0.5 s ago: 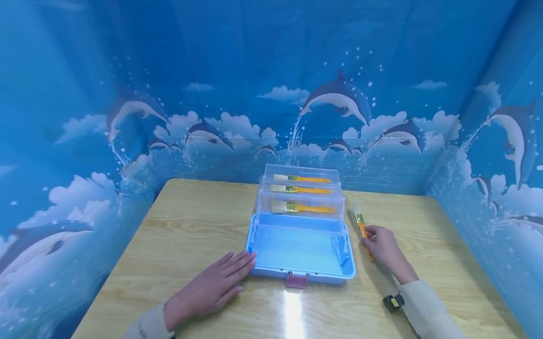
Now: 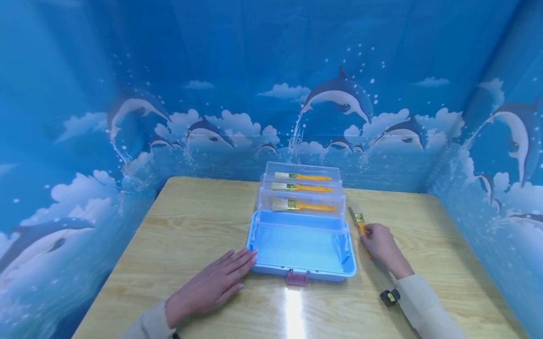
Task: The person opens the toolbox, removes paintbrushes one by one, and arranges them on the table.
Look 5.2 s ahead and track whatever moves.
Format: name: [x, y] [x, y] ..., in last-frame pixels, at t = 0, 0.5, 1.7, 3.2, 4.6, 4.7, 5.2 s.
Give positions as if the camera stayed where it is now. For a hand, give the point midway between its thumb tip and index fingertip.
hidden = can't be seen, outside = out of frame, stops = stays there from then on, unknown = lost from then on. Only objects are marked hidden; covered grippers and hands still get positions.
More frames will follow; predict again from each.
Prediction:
right hand: [362, 234] [360, 237] [358, 241] [362, 238] [319, 215] [317, 214] [309, 213]

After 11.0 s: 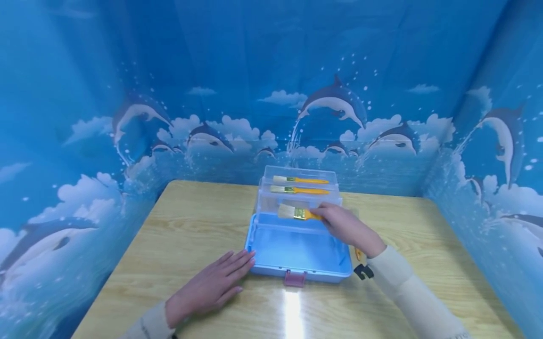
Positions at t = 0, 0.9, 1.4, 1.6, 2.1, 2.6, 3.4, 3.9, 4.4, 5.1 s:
wide orange-handled paintbrush: [310, 215] [317, 217] [325, 219] [329, 218] [340, 214] [343, 215] [349, 216] [353, 218] [357, 219] [364, 223]
right hand: [313, 217] [323, 221] [332, 224] [336, 224] [344, 219] [346, 220] [354, 222] [358, 224] [362, 226] [369, 231]

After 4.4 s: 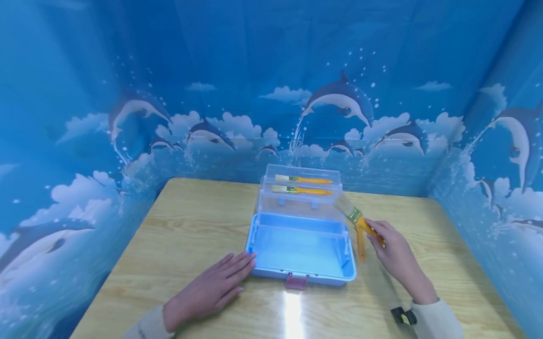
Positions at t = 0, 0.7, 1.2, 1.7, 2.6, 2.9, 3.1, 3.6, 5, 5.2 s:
wide orange-handled paintbrush: [361, 221] [369, 226] [373, 226] [376, 228] [381, 231] [382, 232] [383, 232] [383, 234] stops
right hand: [366, 229] [373, 234] [376, 235] [379, 237] [384, 242] [385, 241] [386, 240] [386, 242] stops

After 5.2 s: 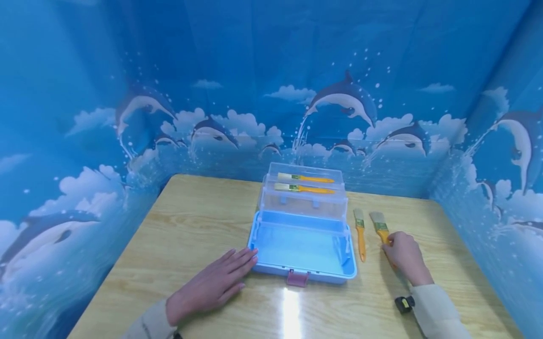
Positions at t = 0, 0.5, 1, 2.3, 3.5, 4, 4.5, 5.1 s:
right hand: [386, 245] [387, 244] [374, 235] [314, 191] [305, 191] stops

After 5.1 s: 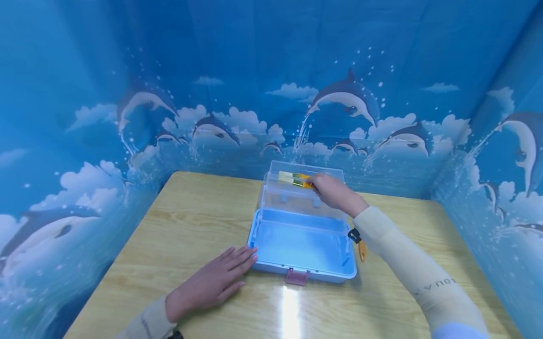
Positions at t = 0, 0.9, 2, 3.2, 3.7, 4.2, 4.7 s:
narrow orange-handled paintbrush: [310, 186] [314, 184] [323, 187] [341, 200] [347, 205] [348, 210] [352, 215]
right hand: [307, 188] [313, 187] [325, 191] [343, 205] [349, 209] [350, 215] [354, 219]

